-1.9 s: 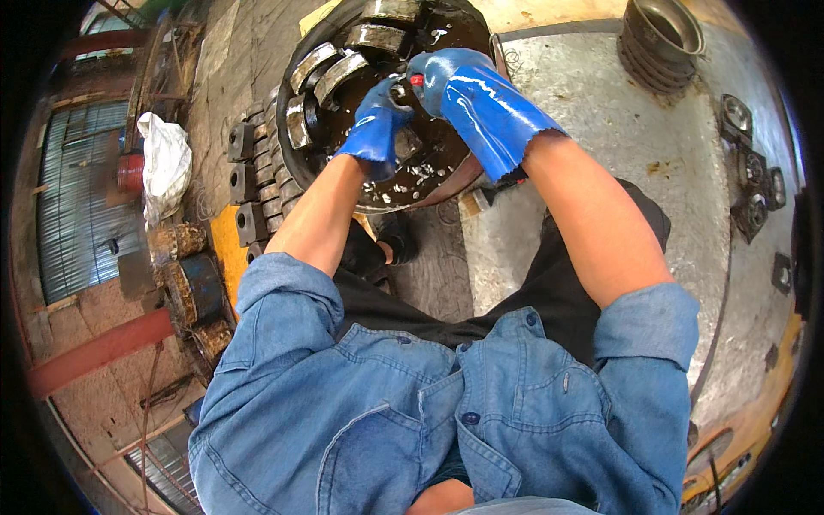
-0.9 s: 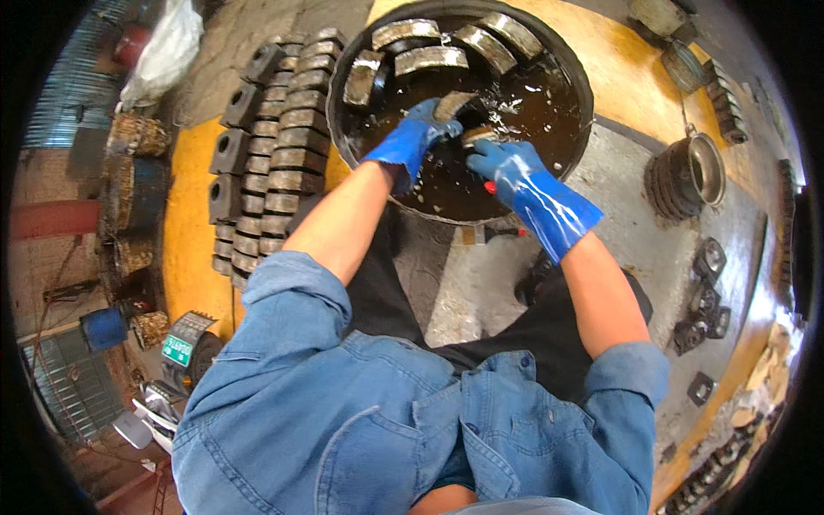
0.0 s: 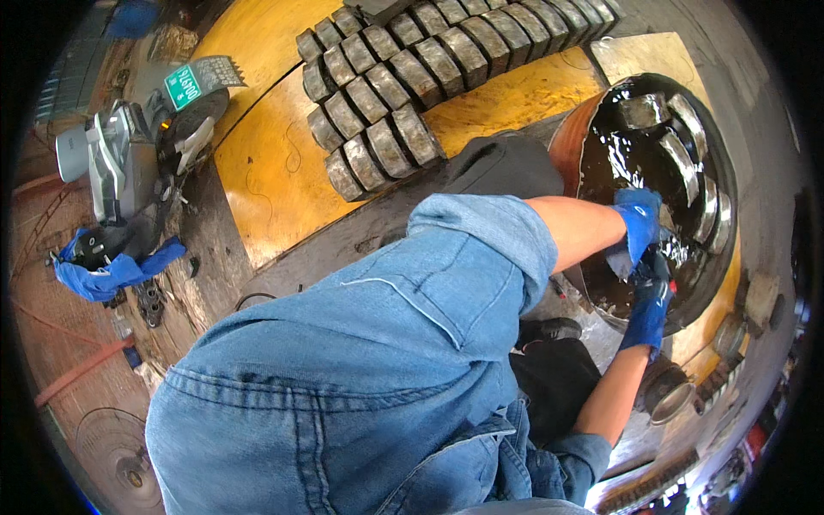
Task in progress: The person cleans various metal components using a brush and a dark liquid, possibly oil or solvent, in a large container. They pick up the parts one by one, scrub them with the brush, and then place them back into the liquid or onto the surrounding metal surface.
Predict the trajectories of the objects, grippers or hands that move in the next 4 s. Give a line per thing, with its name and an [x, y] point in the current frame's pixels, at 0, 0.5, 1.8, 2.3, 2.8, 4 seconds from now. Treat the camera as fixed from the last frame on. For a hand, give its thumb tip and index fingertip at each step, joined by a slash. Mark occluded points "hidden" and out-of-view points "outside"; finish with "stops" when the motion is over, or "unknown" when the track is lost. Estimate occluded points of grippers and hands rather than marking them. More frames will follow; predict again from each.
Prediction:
curved metal bearing cap: [662, 227] [663, 226] [649, 213] [648, 202] stops
brush with red-tipped black handle: [662, 268] [658, 265] [638, 228] [676, 252] [630, 250] [651, 243]
left hand: [662, 233]/[654, 217] [660, 230]/[660, 222] [659, 204]/[654, 193] [660, 191]/[652, 191] stops
right hand: [655, 256]/[650, 244] [650, 254]/[656, 239] [634, 222]/[635, 217] [679, 260]/[679, 252] [630, 261]/[634, 250] [665, 251]/[659, 238]

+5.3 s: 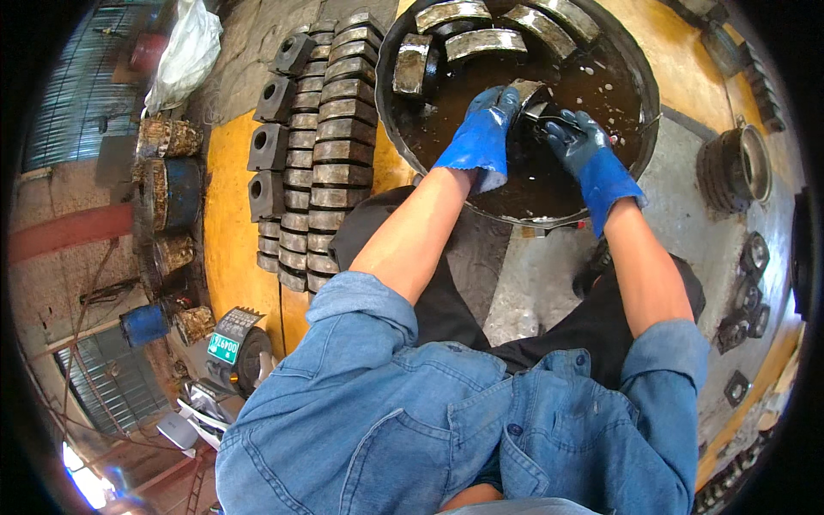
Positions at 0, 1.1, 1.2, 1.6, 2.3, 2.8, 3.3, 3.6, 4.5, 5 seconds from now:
brush with red-tipped black handle: [556, 120] [531, 129] [532, 126] [547, 110] [538, 130] [532, 133] [523, 127] [527, 128] [539, 113] [530, 128]
left hand: [515, 98]/[508, 91] [506, 95]/[501, 90] [506, 95]/[501, 90] [502, 91]/[502, 90] [506, 93]/[506, 93] [513, 95]/[511, 92] [509, 95]/[505, 94] [520, 97]/[510, 96] [499, 89]/[505, 95] [531, 108]/[504, 87]
right hand: [576, 112]/[566, 109] [540, 146]/[525, 124] [540, 145]/[526, 123] [547, 112]/[542, 113] [533, 138]/[524, 128] [539, 146]/[521, 127] [531, 148]/[519, 128] [535, 147]/[518, 124] [558, 101]/[543, 103] [533, 149]/[524, 134]

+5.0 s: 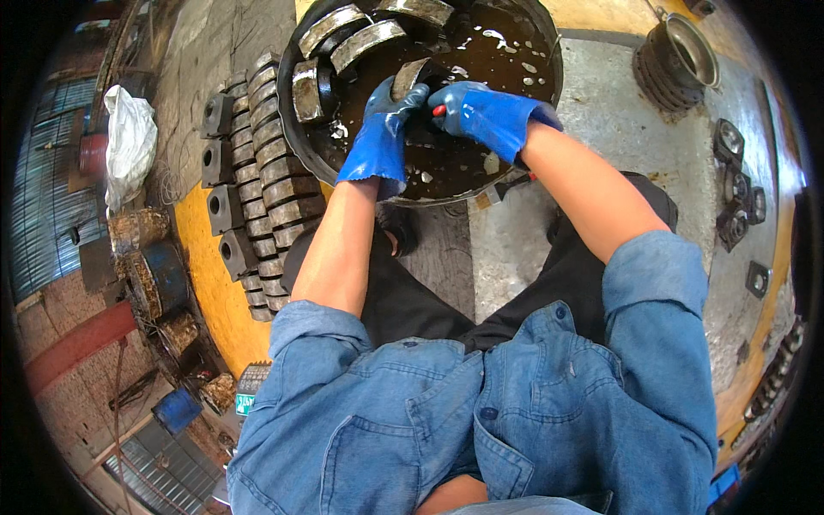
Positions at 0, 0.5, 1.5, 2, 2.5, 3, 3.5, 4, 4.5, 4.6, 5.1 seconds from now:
curved metal bearing cap: [413, 88] [440, 84] [393, 101] [400, 98] [400, 99] [394, 98] [393, 97] [388, 105] [395, 107] [398, 104] [389, 105]
brush with red-tipped black handle: [435, 106] [489, 81] [416, 94] [433, 88] [451, 79] [448, 83] [432, 111] [427, 105] [451, 77] [449, 73] [414, 69]
left hand: [422, 87]/[396, 78] [457, 104]/[419, 77] [370, 89]/[390, 93] [389, 91]/[403, 80] [384, 90]/[399, 79] [385, 83]/[400, 72] [379, 89]/[398, 87] [372, 100]/[397, 95] [376, 97]/[401, 93] [378, 94]/[401, 87] [373, 96]/[393, 91]
right hand: [445, 124]/[432, 114] [487, 79]/[489, 75] [411, 97]/[406, 86] [434, 96]/[420, 85] [456, 81]/[459, 83] [444, 82]/[457, 87] [423, 107]/[438, 118] [434, 110]/[444, 113] [447, 76]/[456, 82] [443, 68]/[450, 73] [411, 66]/[407, 66]

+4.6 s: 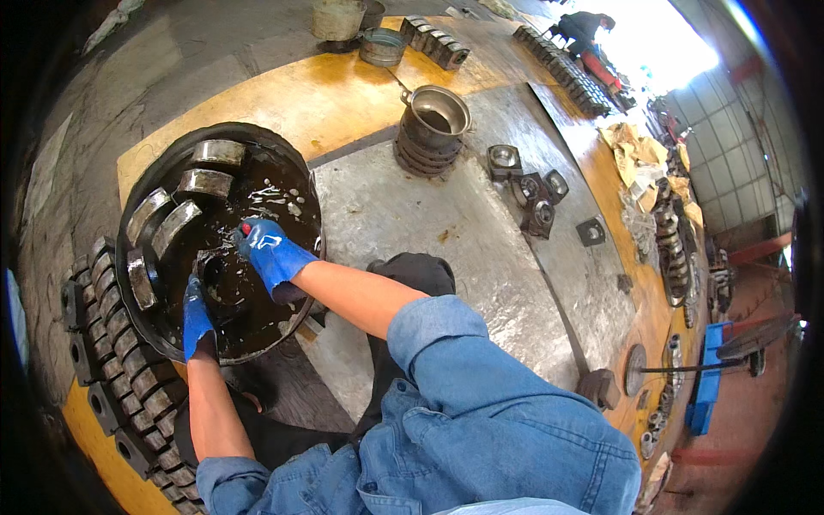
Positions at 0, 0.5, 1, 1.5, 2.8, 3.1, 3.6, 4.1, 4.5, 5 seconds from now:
brush with red-tipped black handle: [239, 237] [211, 245] [259, 243] [245, 236] [235, 296] [230, 276] [239, 274] [241, 275] [246, 288] [238, 278]
left hand: [192, 273]/[208, 262] [189, 276]/[203, 267] [206, 268]/[212, 256] [192, 277]/[205, 269] [189, 275]/[203, 284] [187, 279]/[206, 279] [188, 273]/[207, 279] [191, 276]/[208, 275] [200, 274]/[207, 270] [224, 269]/[201, 266]
right hand: [234, 235]/[240, 237] [208, 243]/[206, 244] [261, 247]/[262, 245] [245, 233]/[245, 233] [243, 294]/[231, 291] [231, 268]/[225, 267] [241, 270]/[237, 273] [241, 272]/[237, 269] [256, 287]/[244, 286] [249, 280]/[238, 275]

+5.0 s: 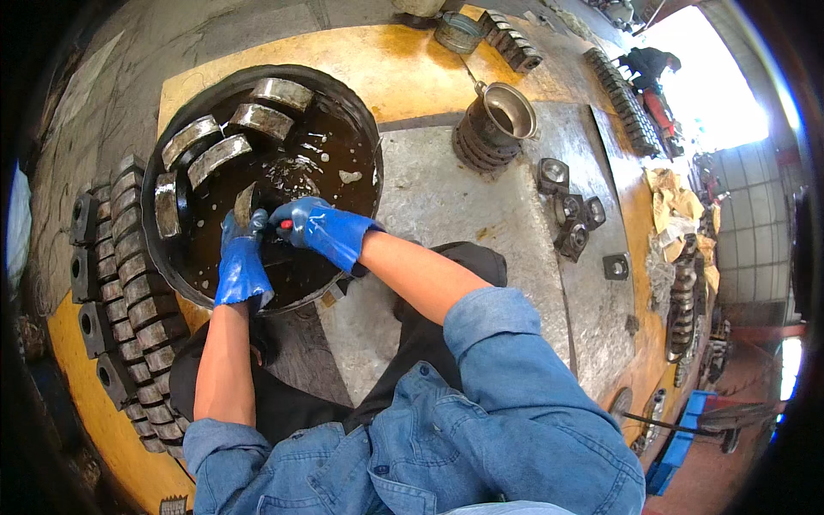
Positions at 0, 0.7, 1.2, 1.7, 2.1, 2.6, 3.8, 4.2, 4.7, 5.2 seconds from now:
curved metal bearing cap: [249, 212] [258, 195] [245, 208] [246, 206] [249, 204] [249, 205] [250, 206] [251, 206] [249, 207] [244, 206]
brush with red-tipped black handle: [274, 228] [288, 208] [268, 236] [268, 223] [265, 227] [265, 220] [273, 229] [275, 227] [275, 224] [272, 200]
left hand: [263, 215]/[235, 207] [265, 192]/[262, 185] [232, 192]/[237, 189] [238, 192]/[239, 187] [240, 194]/[237, 187] [242, 191]/[238, 187] [241, 194]/[240, 189] [240, 193]/[241, 188] [237, 195]/[238, 190] [233, 194]/[233, 191]
right hand: [285, 232]/[275, 225] [287, 186]/[274, 194] [283, 250]/[262, 244] [278, 237]/[260, 225] [278, 240]/[256, 225] [277, 224]/[260, 212] [284, 239]/[269, 234] [287, 234]/[271, 227] [284, 232]/[266, 223] [266, 200]/[262, 207]

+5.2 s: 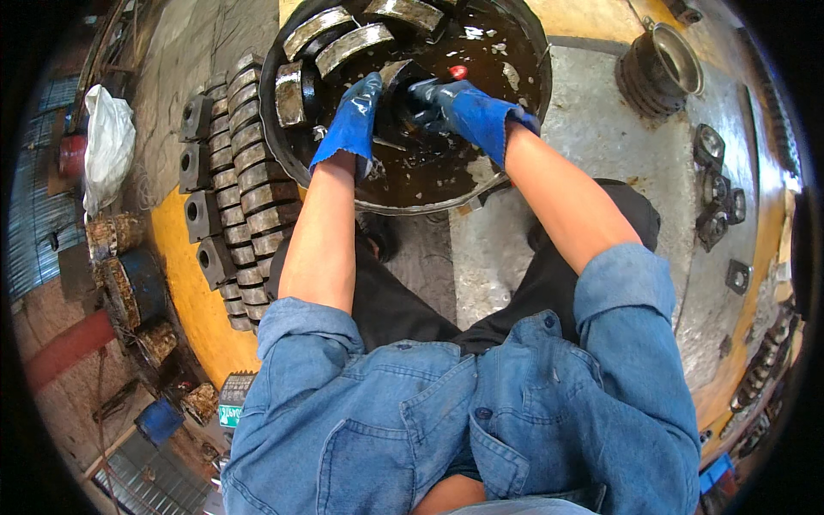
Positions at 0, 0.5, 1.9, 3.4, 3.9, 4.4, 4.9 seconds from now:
curved metal bearing cap: [390, 93] [391, 93] [400, 88] hidden [429, 135] [414, 122] [386, 96]
brush with red-tipped black handle: [425, 90] [422, 88] [428, 93] [512, 77] [496, 62] [519, 58] [495, 56]
left hand: [378, 79]/[378, 77] [381, 78]/[378, 78] [410, 81]/[385, 73] [389, 140]/[387, 143] [389, 152]/[395, 155] [407, 140]/[416, 130] [382, 125]/[385, 120]
right hand: [417, 90]/[411, 97] [413, 76]/[403, 82] [424, 99]/[428, 87] [510, 65]/[519, 80] [487, 53]/[504, 63] [519, 51]/[517, 48] [497, 56]/[503, 57]

